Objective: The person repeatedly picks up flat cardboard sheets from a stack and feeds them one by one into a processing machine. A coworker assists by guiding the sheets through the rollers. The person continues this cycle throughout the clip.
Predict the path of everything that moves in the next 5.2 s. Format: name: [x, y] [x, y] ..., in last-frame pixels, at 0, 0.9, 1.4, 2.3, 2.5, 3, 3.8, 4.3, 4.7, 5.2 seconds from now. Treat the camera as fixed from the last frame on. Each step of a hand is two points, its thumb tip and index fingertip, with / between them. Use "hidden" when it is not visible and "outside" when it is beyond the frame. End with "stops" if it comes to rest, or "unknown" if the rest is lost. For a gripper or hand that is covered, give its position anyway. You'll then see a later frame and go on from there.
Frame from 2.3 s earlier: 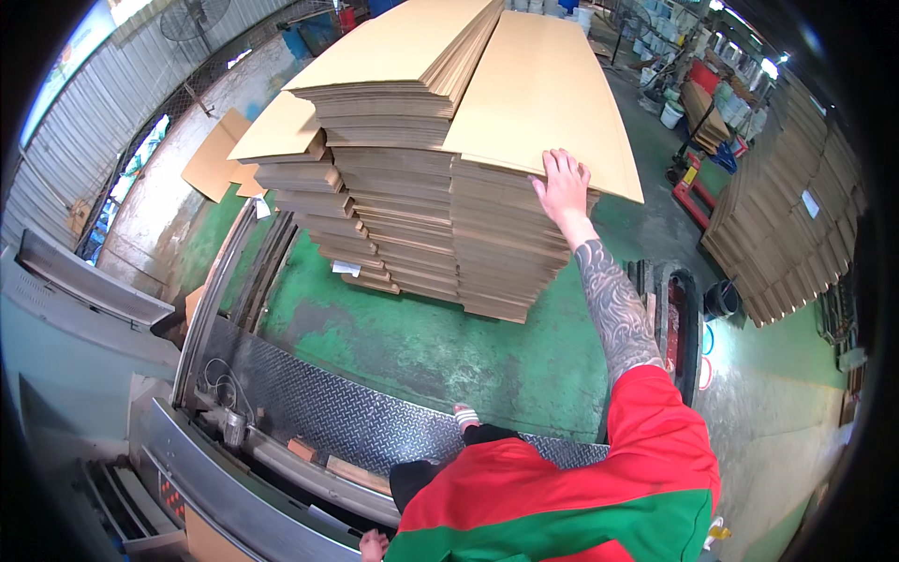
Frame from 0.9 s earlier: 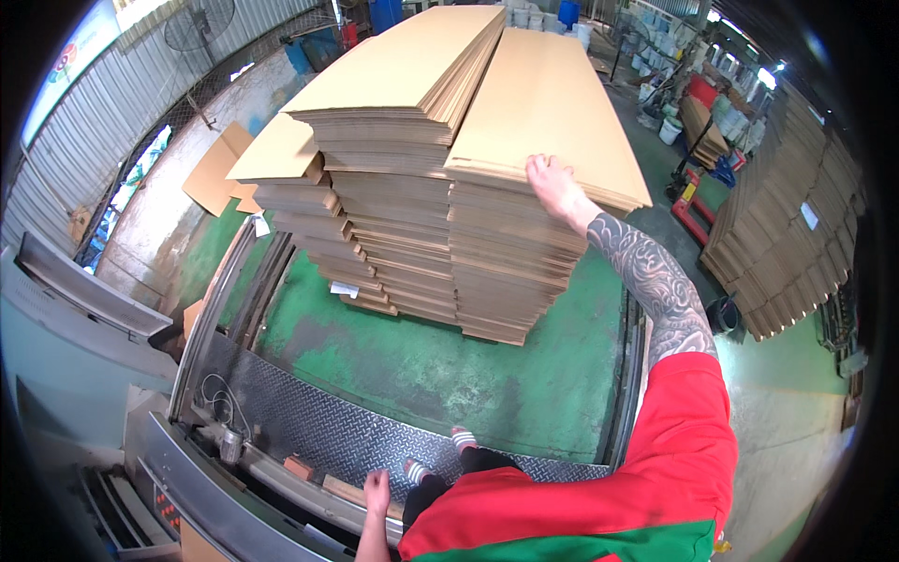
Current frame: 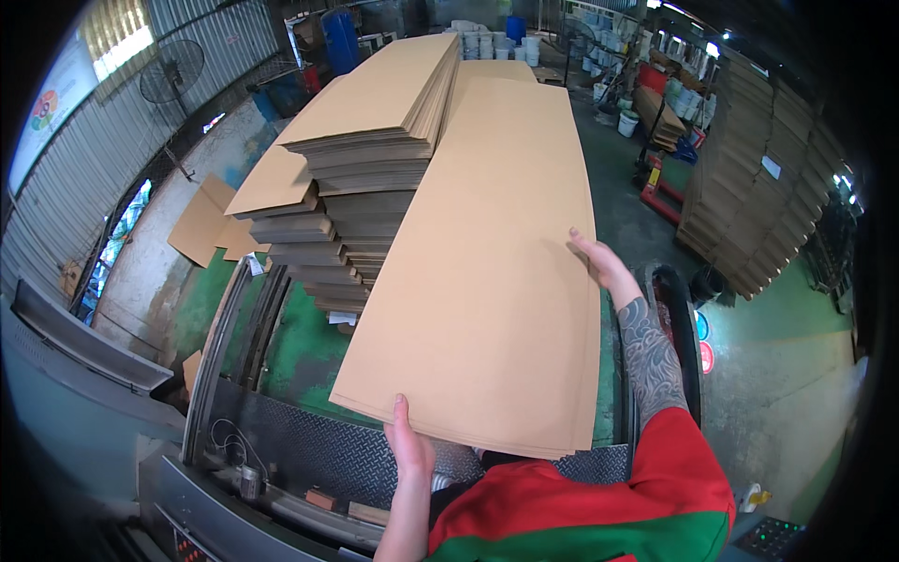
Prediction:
bundle of brown cardboard sheets: [485, 260] [447, 321] [353, 408] outside outside outside outside outside outside outside
left hand: [397, 398]/[395, 386] [291, 461]/[293, 454] outside/[300, 550] outside outside unknown
right hand: [571, 231]/[566, 241] [574, 288]/[557, 285] [541, 218]/[516, 220] [262, 556]/[270, 561] outside outside outside outside outside outside

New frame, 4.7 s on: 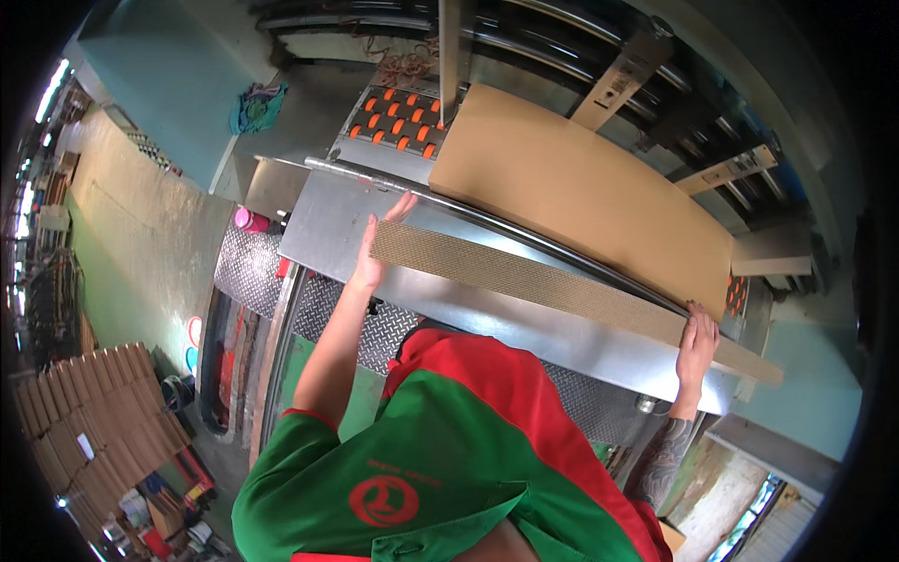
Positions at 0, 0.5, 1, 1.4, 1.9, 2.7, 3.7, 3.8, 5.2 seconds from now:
bundle of brown cardboard sheets: [562, 291] [562, 284] [565, 280] [566, 283] [563, 279] [545, 283] [614, 268] [613, 265] [597, 242]
left hand: [371, 214]/[405, 192] [375, 208]/[404, 178] [384, 201]/[426, 183] [389, 205]/[442, 209] [396, 208]/[431, 224] [402, 260]/[416, 224] [242, 206]/[255, 151] [239, 205]/[254, 152] [422, 254]/[427, 269]
right hand: [692, 319]/[691, 305] [701, 315]/[701, 299] [701, 312]/[694, 314] [705, 311]/[697, 311] [699, 307]/[691, 308] [546, 311]/[583, 273] [667, 352]/[650, 333] [665, 350]/[651, 326] [686, 308]/[667, 313]

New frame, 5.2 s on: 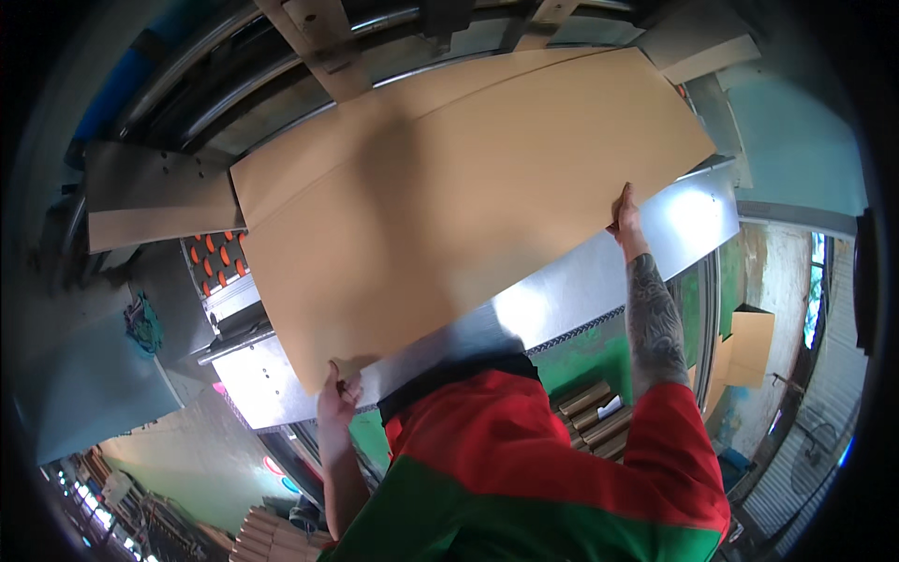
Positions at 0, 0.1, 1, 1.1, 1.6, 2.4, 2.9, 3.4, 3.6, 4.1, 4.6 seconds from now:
bundle of brown cardboard sheets: [471, 204] [467, 198] [440, 182] [436, 180] [441, 145] [534, 136] [551, 146] [566, 127] [583, 136] [572, 144] [640, 371]
left hand: [328, 366]/[344, 366] [319, 359]/[339, 357] [308, 331]/[321, 325] [308, 332]/[320, 325] [280, 286]/[292, 280] [266, 275]/[279, 270] [280, 267]/[294, 254] [272, 276]/[286, 265] [271, 273]/[284, 262] [284, 267]/[294, 257] [430, 327]/[425, 316]
right hand: [628, 183]/[610, 194] [625, 179]/[608, 190] [616, 175]/[599, 180] [616, 176]/[599, 179] [595, 161]/[580, 171] [566, 165]/[565, 165] [582, 159]/[571, 166] [612, 156]/[599, 161] [606, 156]/[595, 163] [596, 155]/[577, 153] [516, 293]/[524, 261]

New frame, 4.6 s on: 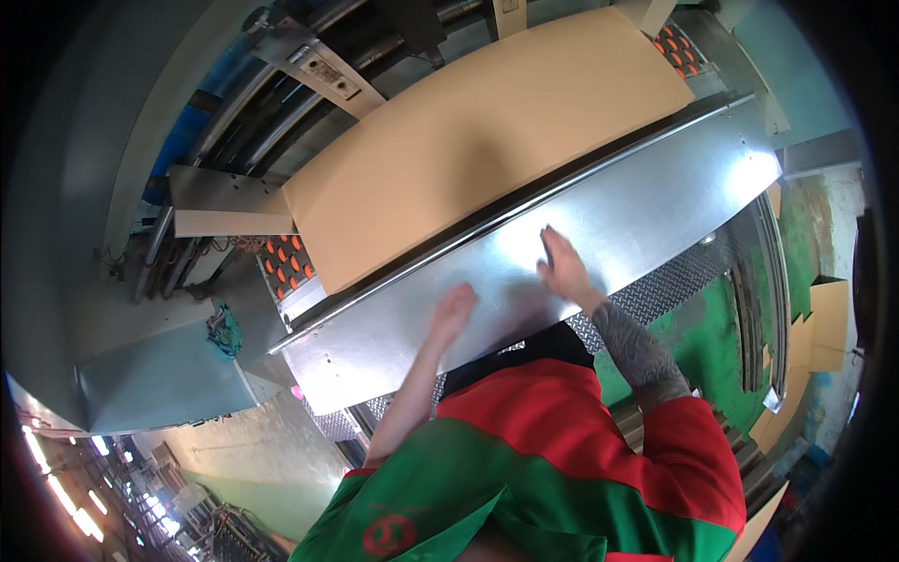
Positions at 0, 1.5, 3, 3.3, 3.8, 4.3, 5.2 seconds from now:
left hand: [466, 301]/[464, 293] [545, 375]/[557, 359] [503, 384]/[503, 372] [495, 372]/[493, 360] [552, 418]/[550, 405] outside outside
right hand: [544, 261]/[547, 230] outside outside outside outside outside outside

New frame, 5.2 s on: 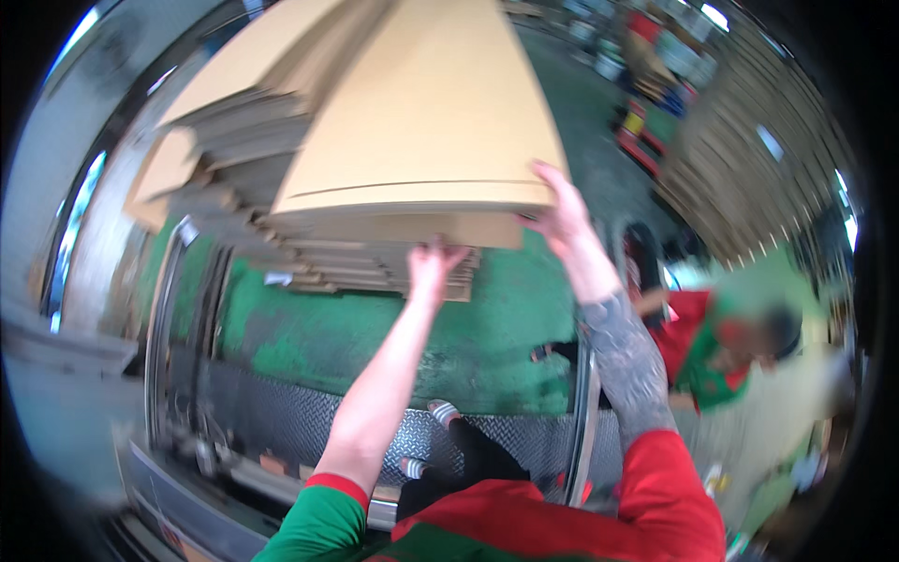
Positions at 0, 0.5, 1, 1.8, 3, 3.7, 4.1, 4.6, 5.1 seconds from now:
bundle of brown cardboard sheets: [428, 112] [465, 150] [458, 174] [470, 177] [454, 185] [446, 205] [441, 213] [443, 207] [441, 185]
single brown cardboard sheet: hidden hidden hidden hidden hidden hidden hidden [475, 337] [482, 305]
left hand: [438, 233]/[439, 233] [450, 187]/[455, 175] [400, 293]/[410, 283] [333, 300]/[341, 287] [343, 313]/[354, 310] [370, 314]/[387, 316] [364, 313]/[388, 322] [357, 282]/[378, 289] [347, 240]/[365, 250]
right hand: [535, 164]/[523, 164] [565, 231]/[537, 223] [514, 314]/[515, 304] [488, 321]/[495, 314] [487, 347]/[487, 335] [491, 344]/[489, 332] [489, 338]/[489, 326] [493, 337]/[497, 327] [490, 335]/[498, 323]

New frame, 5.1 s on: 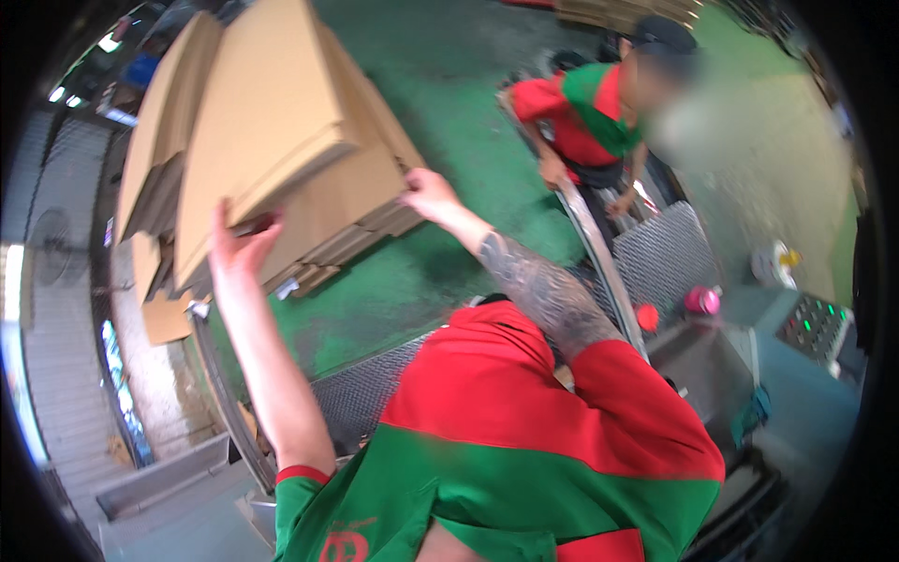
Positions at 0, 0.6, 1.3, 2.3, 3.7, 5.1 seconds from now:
bundle of brown cardboard sheets: [260, 126] [271, 133] [271, 185] [261, 212] [186, 439] [441, 540]
single brown cardboard sheet: [351, 176] [357, 227] stops
left hand: [223, 198]/[250, 199] [256, 233]/[275, 231] [248, 378]/[272, 362] [233, 413]/[243, 397] outside [579, 497]/[569, 492]
right hand: [399, 198]/[404, 186] [349, 117]/[363, 123] [297, 175]/[326, 176] [323, 143]/[325, 154] [196, 335]/[184, 349] outside

